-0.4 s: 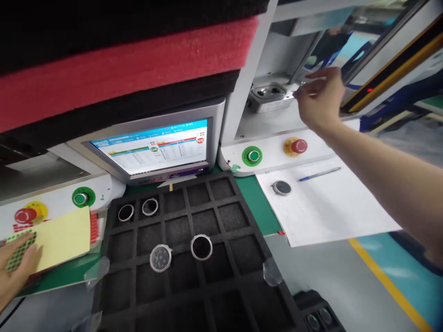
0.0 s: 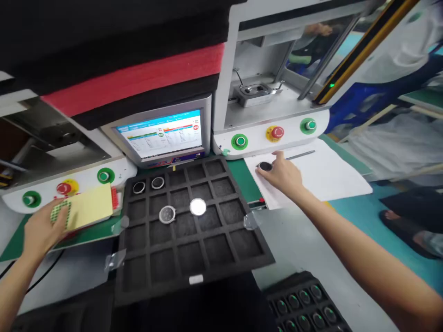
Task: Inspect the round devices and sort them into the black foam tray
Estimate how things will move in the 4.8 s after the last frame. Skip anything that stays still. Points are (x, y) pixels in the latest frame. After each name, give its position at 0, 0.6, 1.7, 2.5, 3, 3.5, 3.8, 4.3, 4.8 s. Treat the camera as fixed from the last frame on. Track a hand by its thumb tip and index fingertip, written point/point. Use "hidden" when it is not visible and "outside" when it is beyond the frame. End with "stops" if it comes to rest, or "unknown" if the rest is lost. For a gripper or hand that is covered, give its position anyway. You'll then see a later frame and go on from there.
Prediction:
round silver watch with black back: (264, 167) (227, 310) outside outside (196, 323) (151, 285) (164, 286) (187, 291) (181, 304)
clear plastic film piece: (251, 221) (251, 221) (251, 221) (251, 221) (251, 221) (251, 221) (254, 226) (203, 316) (177, 325)
right hand: (258, 169)/(271, 156) outside/(228, 263) outside outside (212, 330)/outside (252, 270)/(263, 271) (256, 220)/(274, 205) (204, 311)/(216, 266) (174, 327)/(173, 280)

